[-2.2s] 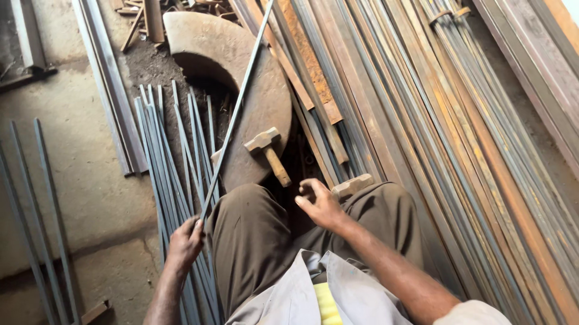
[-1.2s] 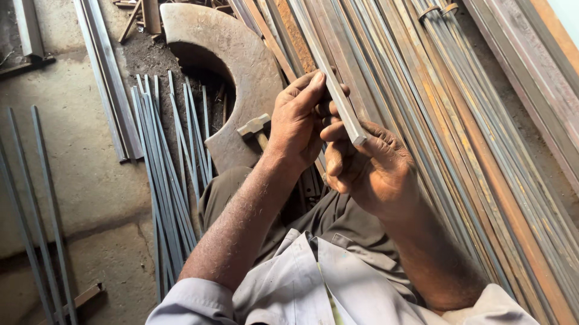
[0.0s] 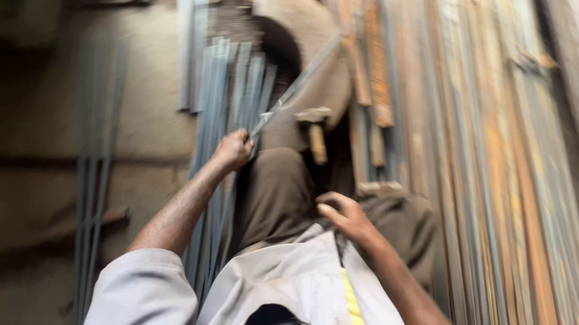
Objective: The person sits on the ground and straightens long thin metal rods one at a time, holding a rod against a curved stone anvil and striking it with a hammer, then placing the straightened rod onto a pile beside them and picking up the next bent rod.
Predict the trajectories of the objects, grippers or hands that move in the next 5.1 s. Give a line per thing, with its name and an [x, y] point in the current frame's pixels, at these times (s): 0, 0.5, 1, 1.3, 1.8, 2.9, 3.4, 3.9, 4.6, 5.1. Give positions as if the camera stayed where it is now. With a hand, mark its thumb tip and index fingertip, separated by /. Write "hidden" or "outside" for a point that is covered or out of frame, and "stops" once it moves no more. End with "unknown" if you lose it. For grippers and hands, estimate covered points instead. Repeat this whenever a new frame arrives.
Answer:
thin square metal rod: [276, 108] [197, 188] [49, 205] [50, 213] [78, 170] stops
thin square metal rod: hidden hidden hidden hidden hidden [224, 195] [204, 188] [194, 225] [199, 222] [197, 221]
wooden-handled hammer: [316, 132] [316, 132] [316, 132] [316, 132] [316, 132] [316, 132] [316, 132] [314, 135] [298, 122] [297, 115]
left hand: [256, 140]/[250, 138] [210, 271]/[208, 276] [86, 250]/[78, 264] [109, 257]/[64, 255] [158, 235]/[158, 243] [178, 257]/[175, 268] [161, 245]/[161, 249] [153, 262]/[151, 270] [155, 259]/[152, 275] [154, 255]/[154, 268]
right hand: [321, 207]/[318, 200] [330, 212]/[330, 202] [343, 214]/[340, 204] [352, 220]/[349, 205] [352, 225]/[349, 212] [316, 108]/[304, 110] [282, 154]/[286, 146] [311, 155]/[316, 155] [299, 140]/[306, 130] [300, 128]/[308, 121]

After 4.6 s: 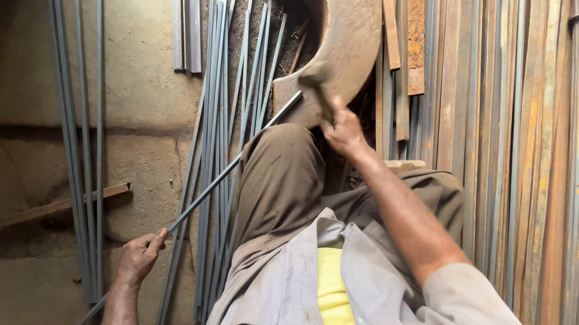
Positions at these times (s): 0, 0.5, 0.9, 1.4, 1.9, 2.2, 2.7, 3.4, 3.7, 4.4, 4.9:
thin square metal rod: [206, 192] [204, 191] [203, 190] [261, 122] [314, 50] [359, 84] [481, 67] [490, 63] [491, 65] [278, 87] [259, 135]
wooden-handled hammer: [321, 93] [324, 87] [341, 72] [348, 98] [355, 102] [355, 102] [355, 102] [355, 102] [355, 102] [355, 102] [344, 88]
left hand: [164, 231]/[163, 245] [164, 227]/[164, 239] [165, 227]/[163, 235] [217, 174]/[218, 178] [249, 129]/[244, 133] [354, 111]/[347, 116] [471, 64]/[475, 79] [468, 65]/[480, 78] [468, 70]/[476, 82] [231, 143]/[225, 154] [213, 201]/[208, 207]
right hand: [317, 110]/[326, 98] [320, 98]/[330, 89] [328, 97]/[335, 92] [326, 108]/[332, 119] [341, 185]/[343, 174] [375, 166]/[356, 161] [508, 133]/[459, 126] [508, 131]/[462, 135] [510, 131]/[469, 139] [347, 139]/[344, 136] [331, 110]/[336, 109]

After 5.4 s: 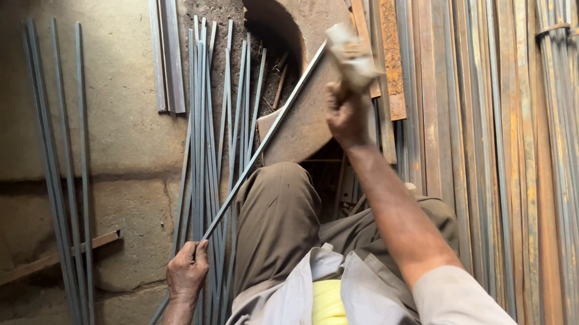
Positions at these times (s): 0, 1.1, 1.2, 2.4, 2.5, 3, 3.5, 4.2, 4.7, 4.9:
thin square metal rod: [242, 178] [238, 184] [235, 185] [327, 99] [350, 118] [475, 124] [494, 129] [461, 138] [278, 114] [271, 127]
wooden-handled hammer: [350, 72] [354, 51] [341, 64] [335, 140] [335, 140] [335, 140] [335, 140] [335, 140] [320, 124] [318, 123]
left hand: [205, 240]/[197, 249] [175, 277]/[177, 282] [173, 278]/[175, 284] [286, 166]/[286, 175] [326, 160]/[332, 169] [455, 135]/[474, 143] [463, 128]/[463, 144] [444, 138]/[446, 151] [234, 169]/[234, 176] [234, 170]/[230, 180]
right hand: [326, 87]/[340, 68] [333, 80]/[343, 79] [327, 86]/[339, 81] [338, 209]/[332, 201] [356, 219]/[341, 215] [518, 237]/[465, 194] [528, 234]/[487, 257] [469, 235]/[438, 258] [319, 158]/[331, 143] [313, 151]/[328, 139]

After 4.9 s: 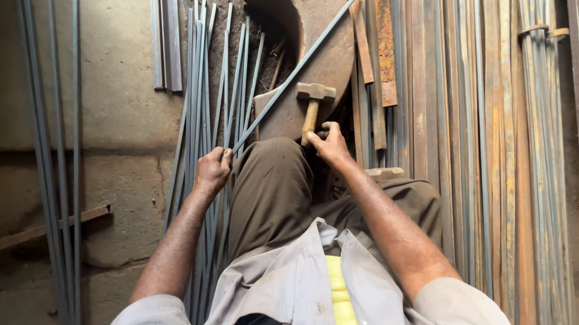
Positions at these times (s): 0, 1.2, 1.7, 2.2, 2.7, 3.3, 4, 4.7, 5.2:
thin square metal rod: [267, 108] [260, 119] [260, 117] [256, 108] [301, 56] [474, 82] [475, 85] [442, 78] [268, 97]
wooden-handled hammer: [313, 107] [329, 50] [342, 23] [314, 105] [325, 113] stops
left hand: [229, 149]/[225, 159] [212, 176]/[208, 183] [214, 182]/[208, 188] [206, 180]/[202, 179] [258, 128]/[251, 125] [448, 103]/[476, 113] [451, 102]/[461, 113] [404, 70]/[421, 87] [216, 161]/[212, 176]
right hand: [307, 133]/[321, 124] [320, 78]/[334, 65] [329, 63]/[338, 63] [305, 125]/[314, 134] [328, 164]/[330, 156] [512, 203]/[450, 171] [493, 187]/[451, 190] [464, 194]/[424, 202] [323, 159]/[324, 151]

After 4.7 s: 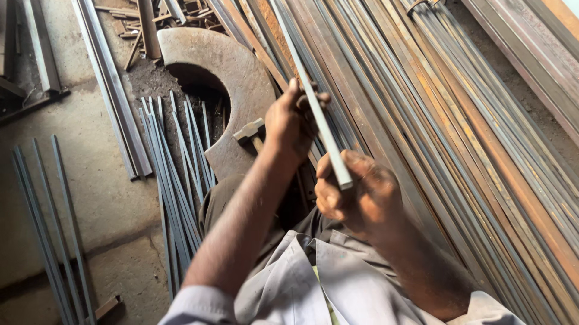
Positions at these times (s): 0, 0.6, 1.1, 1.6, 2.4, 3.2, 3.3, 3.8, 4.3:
thin square metal rod: [304, 79] [223, 148] [207, 223] [211, 219] [209, 218] [235, 109] [250, 110] [300, 71] [303, 73]
wooden-handled hammer: [254, 138] [254, 138] [253, 140] [230, 73] [237, 97] [255, 138] stops
left hand: [291, 84]/[312, 90] [197, 219]/[199, 234] [161, 323]/outside [162, 323]/outside [166, 320]/[167, 316] [221, 163]/[223, 172] [246, 151]/[254, 156] [300, 85]/[314, 90] [300, 82]/[315, 86]
right hand: [351, 156]/[323, 175] [284, 180]/[284, 172] [263, 161]/[270, 154] [252, 105]/[261, 105] [254, 121]/[262, 115] [295, 193]/[294, 188] [297, 188]/[292, 190] [317, 154]/[313, 119] [316, 153]/[313, 114]

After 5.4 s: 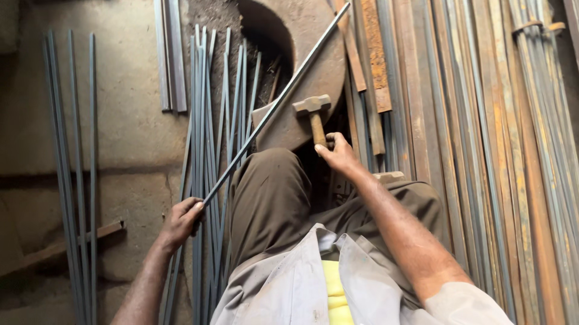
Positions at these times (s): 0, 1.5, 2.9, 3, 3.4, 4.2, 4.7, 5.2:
thin square metal rod: [258, 129] [259, 133] [226, 176] [230, 176] [276, 101] [337, 103] [425, 73] [432, 70]
left hand: [202, 202]/[207, 208] [203, 207]/[203, 208] [180, 243]/[172, 252] [192, 241]/[184, 254] [237, 164]/[237, 159] [331, 118]/[335, 125] [403, 79]/[416, 86] [414, 69]/[416, 77]
right hand: [315, 144]/[327, 132] [308, 123]/[320, 111] [231, 184]/[238, 170] [264, 168]/[270, 158] [299, 184]/[302, 176] [331, 199]/[319, 193] [464, 163]/[409, 150] [471, 148]/[433, 155]

